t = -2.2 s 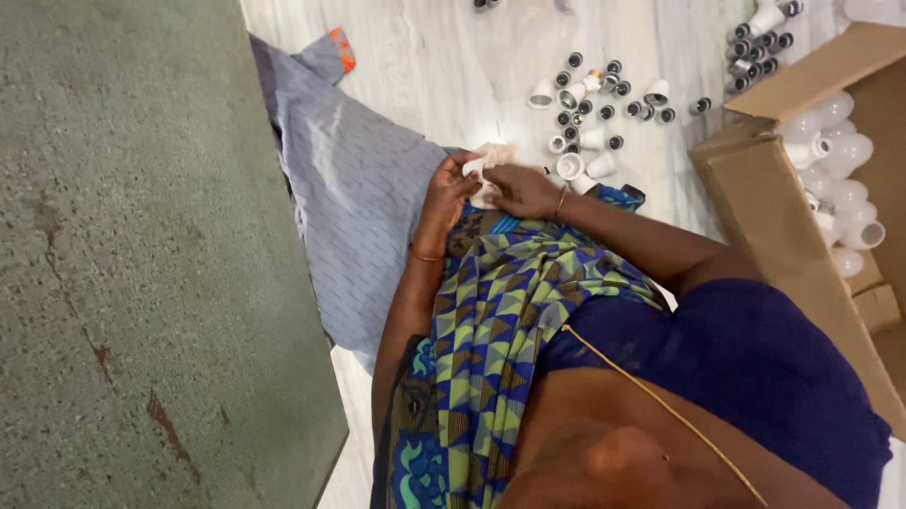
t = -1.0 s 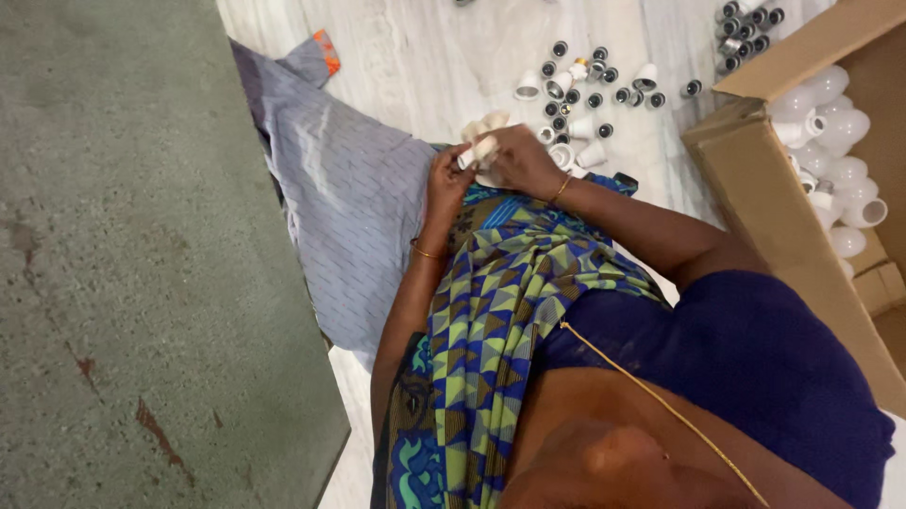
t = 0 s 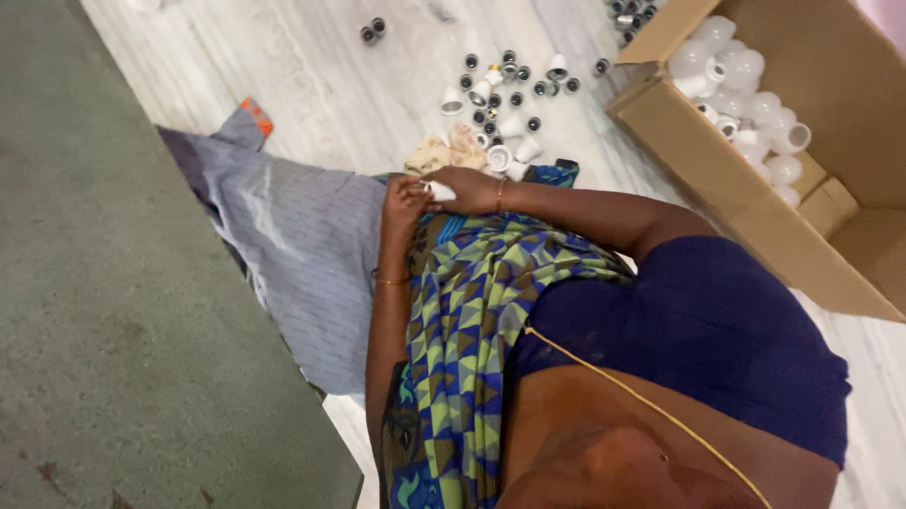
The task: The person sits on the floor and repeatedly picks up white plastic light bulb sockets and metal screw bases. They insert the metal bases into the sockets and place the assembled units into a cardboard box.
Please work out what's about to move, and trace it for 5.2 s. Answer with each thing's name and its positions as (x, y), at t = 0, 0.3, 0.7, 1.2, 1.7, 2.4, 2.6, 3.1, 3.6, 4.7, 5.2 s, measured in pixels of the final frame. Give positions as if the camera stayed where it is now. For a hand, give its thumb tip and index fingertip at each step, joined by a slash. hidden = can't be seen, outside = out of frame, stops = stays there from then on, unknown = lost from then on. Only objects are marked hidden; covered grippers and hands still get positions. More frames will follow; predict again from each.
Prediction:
cream floral cloth: (444, 151) (444, 151) (444, 151) (444, 151) (444, 151) (441, 152) (433, 143) (428, 152) (437, 146) (437, 151) (459, 164)
white plastic bulb socket: (440, 191) (556, 84) hidden hidden hidden hidden hidden hidden hidden hidden hidden
white plastic bulb socket: (452, 102) (452, 102) (452, 102) (452, 102) (441, 85) (408, 164) (417, 165) (410, 174) (418, 169) (418, 174) (544, 74)
left hand: (426, 191)/(417, 178) (423, 184)/(420, 176) (429, 174)/(424, 164) (414, 174)/(410, 164) (411, 173)/(412, 162) (403, 174)/(397, 161) (417, 178)/(406, 159) (411, 174)/(414, 164) (406, 170)/(413, 164) (405, 178)/(408, 172) (419, 179)/(420, 170)
right hand: (439, 209)/(422, 179) (531, 114)/(542, 84) (752, 75)/(774, 76) (510, 66)/(497, 61) (455, 102)/(448, 98) (445, 154)/(444, 142) (433, 159)/(434, 162) (424, 187)/(416, 174) (422, 180)/(418, 146) (444, 181)/(438, 151) (538, 94)/(552, 52)

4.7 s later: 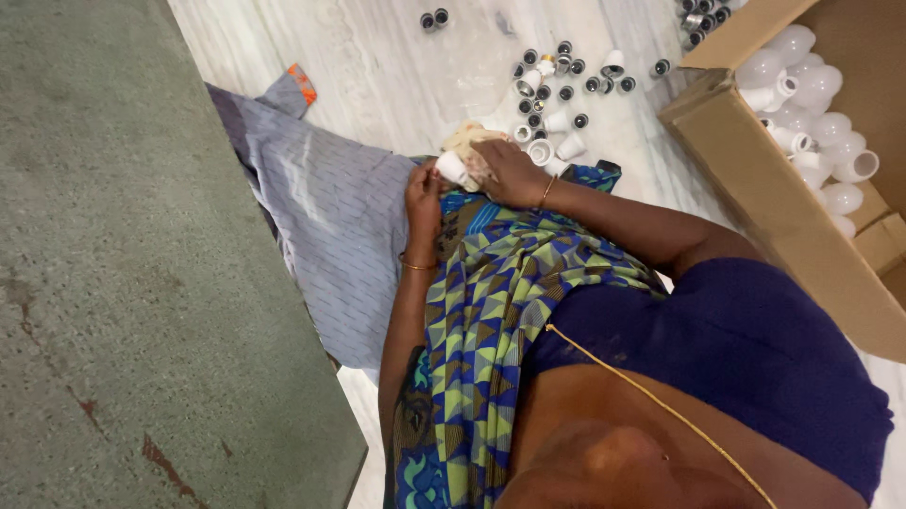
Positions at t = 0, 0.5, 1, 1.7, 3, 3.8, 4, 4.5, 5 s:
cream floral cloth: (473, 146) (493, 161) (493, 161) (493, 161) (471, 146) (475, 142) (475, 138) (491, 134) (491, 134)
white plastic bulb socket: (452, 167) (594, 80) hidden hidden hidden hidden hidden hidden hidden
white plastic bulb socket: (559, 120) (559, 120) (559, 120) (549, 104) (452, 164) (468, 164) (468, 173) (426, 172) (441, 170)
left hand: (437, 170)/(441, 164) (451, 172)/(453, 163) (446, 170)/(448, 158) (442, 168)/(444, 156) (451, 166)/(455, 155) (466, 174)/(458, 155) (469, 175)/(456, 156) (407, 168)/(410, 153) (422, 165)/(427, 151)
right hand: (476, 178)/(474, 146) (585, 100)/(606, 58) (776, 72)/(795, 52) (555, 108)/(558, 90) (462, 184)/(466, 177) (464, 168)/(466, 154) (475, 161)/(476, 165) (437, 153)/(429, 139) (522, 104)/(520, 84)

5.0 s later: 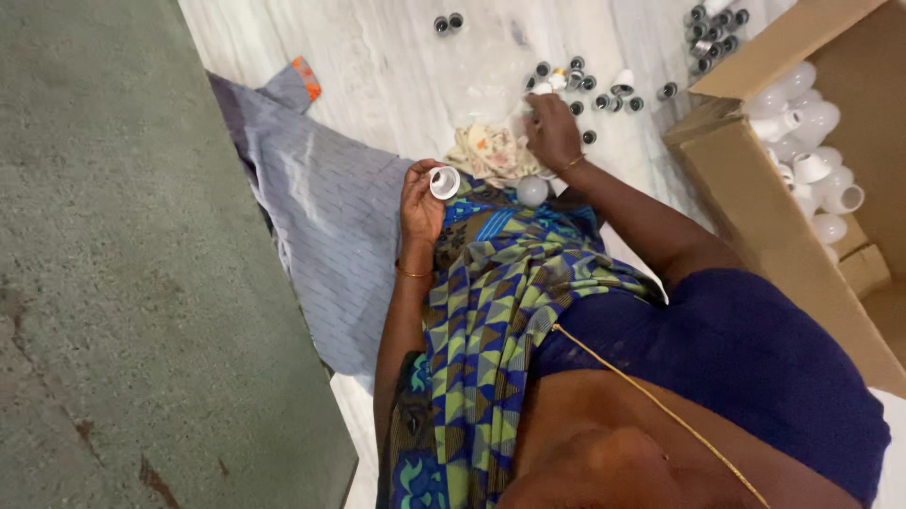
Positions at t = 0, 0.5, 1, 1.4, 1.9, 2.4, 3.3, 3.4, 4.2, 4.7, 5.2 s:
cream floral cloth: (491, 153) (491, 153) (491, 153) (491, 153) (491, 153) (491, 153) (491, 153) (491, 153) (456, 160) (467, 161) (475, 151)
white plastic bulb socket: (443, 182) (442, 173) (442, 174) (446, 178) (446, 175) (506, 161) hidden hidden hidden hidden hidden
translucent bulb dome: (532, 191) (532, 191) (532, 191) (532, 191) (532, 191) (532, 191) (532, 191) (532, 191) (532, 191) (542, 179) (524, 126)
left hand: (425, 175)/(430, 161) (426, 166)/(429, 154) (426, 168)/(429, 156) (434, 172)/(437, 159) (441, 170)/(439, 158) (454, 169)/(457, 161) (445, 168)/(452, 160) (442, 168)/(449, 161) (420, 175)/(430, 158) (429, 171)/(435, 148) (451, 166)/(462, 154)
right hand: (526, 121)/(525, 101) (644, 157)/(660, 125) (659, 224)/(674, 181) (608, 224)/(620, 171) (469, 205)/(468, 149) (505, 171)/(501, 140) (624, 77)/(627, 56) (540, 122)/(544, 105) (535, 168)/(526, 152) (555, 188)/(532, 175) (518, 158)/(513, 111)

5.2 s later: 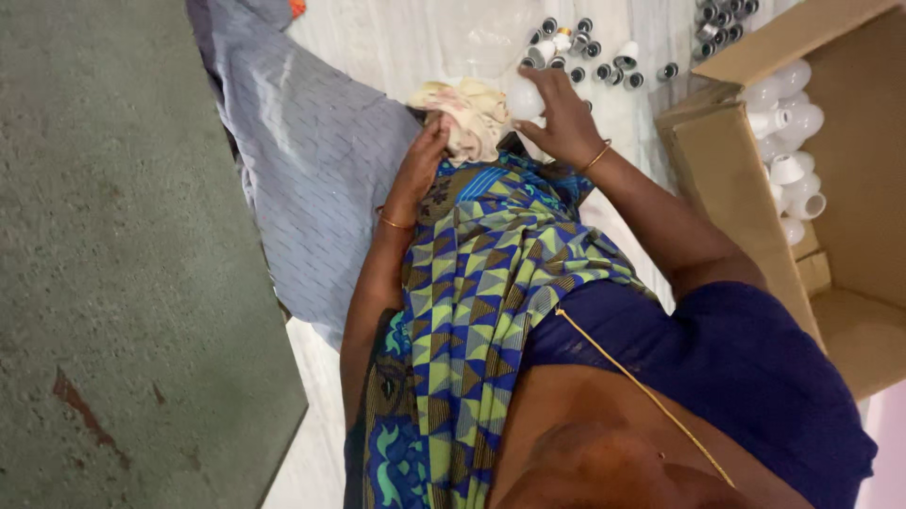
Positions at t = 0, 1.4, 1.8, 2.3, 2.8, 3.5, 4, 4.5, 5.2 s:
cream floral cloth: (466, 117) (478, 114) (448, 123) (481, 137) (483, 145) (482, 138) (503, 131) stops
translucent bulb dome: (524, 98) (440, 122) (448, 117) (458, 111) (459, 129) (429, 136) (478, 147) (895, 102) (825, 115)
left hand: (440, 129)/(453, 118) (426, 124)/(425, 104) (454, 141)/(430, 93) (450, 138)/(432, 102) (467, 144)/(460, 107) (412, 136)/(409, 124) (457, 148)/(451, 125) (442, 136)/(448, 126) (428, 132)/(435, 124)
right hand: (515, 131)/(519, 78) (481, 111)/(464, 93) (457, 112)/(440, 108) (485, 92)/(470, 91) (478, 133)/(461, 131) (497, 158)/(494, 140) (487, 164)/(475, 122) (875, 82)/outside (734, 40)/(765, 7)

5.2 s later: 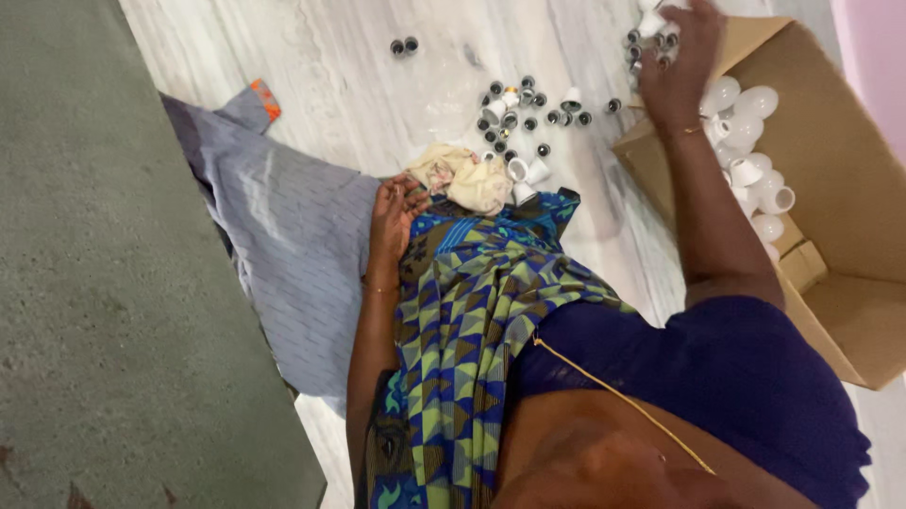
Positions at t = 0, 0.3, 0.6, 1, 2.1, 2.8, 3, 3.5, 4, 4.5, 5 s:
cream floral cloth: (462, 177) (462, 177) (462, 177) (450, 172) (430, 169) (425, 179) (447, 174) (434, 170) (426, 172) (430, 158) (430, 158)
white plastic bulb socket: (538, 171) (537, 168) (540, 151) (404, 199) (412, 197) (411, 192) (401, 185) (405, 185) (419, 194) (385, 178) (398, 180)
left hand: (397, 187)/(403, 178) (394, 190)/(400, 181) (402, 190)/(406, 178) (395, 188)/(408, 177) (424, 190)/(424, 171) (399, 183)/(410, 174) (390, 180)/(402, 174) (406, 184)/(410, 169) (428, 195)/(425, 176) (370, 181)/(382, 174) (401, 187)/(388, 167)
right hand: (650, 55)/(666, 24) (543, 176)/(550, 165) (530, 151)/(542, 148) (469, 181)/(467, 160) (438, 217)/(430, 198) (434, 199)/(427, 186) (455, 171)/(453, 166) (453, 179)/(454, 169) (442, 207)/(429, 191) (455, 187)/(453, 168) (446, 183)/(448, 167)

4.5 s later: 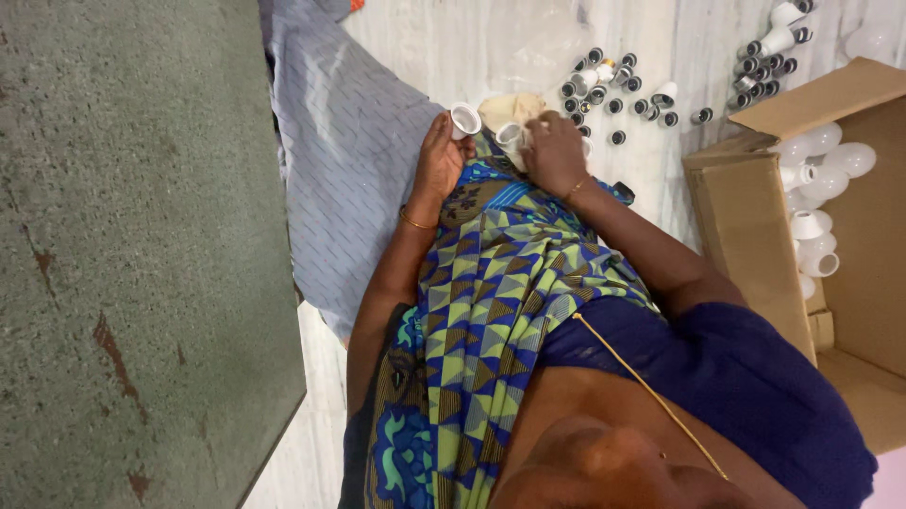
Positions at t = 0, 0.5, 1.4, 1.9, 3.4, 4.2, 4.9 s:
cream floral cloth: (511, 113) (511, 113) (511, 113) (511, 113) (541, 142) (538, 159) (535, 145)
white plastic bulb socket: (464, 120) (479, 126) (500, 135) (850, 119) hidden hidden hidden
white plastic bulb socket: (511, 143) (521, 142) (506, 133) (855, 116) hidden hidden hidden
white plastic bulb socket: (583, 81) (583, 81) (583, 81) (583, 81) (583, 81) (609, 88) (493, 136)
left hand: (444, 118)/(457, 116) (475, 135)/(467, 110) (496, 151)/(489, 124) (468, 145)/(469, 131) (466, 143)/(468, 126) (511, 188)/(525, 171) (487, 139)/(485, 134)
right hand: (524, 153)/(528, 134) (517, 147)/(523, 131) (498, 154)/(508, 111) (824, 119)/(866, 108) (570, 157)/(570, 144) (616, 106)/(613, 97) (556, 140)/(558, 126)

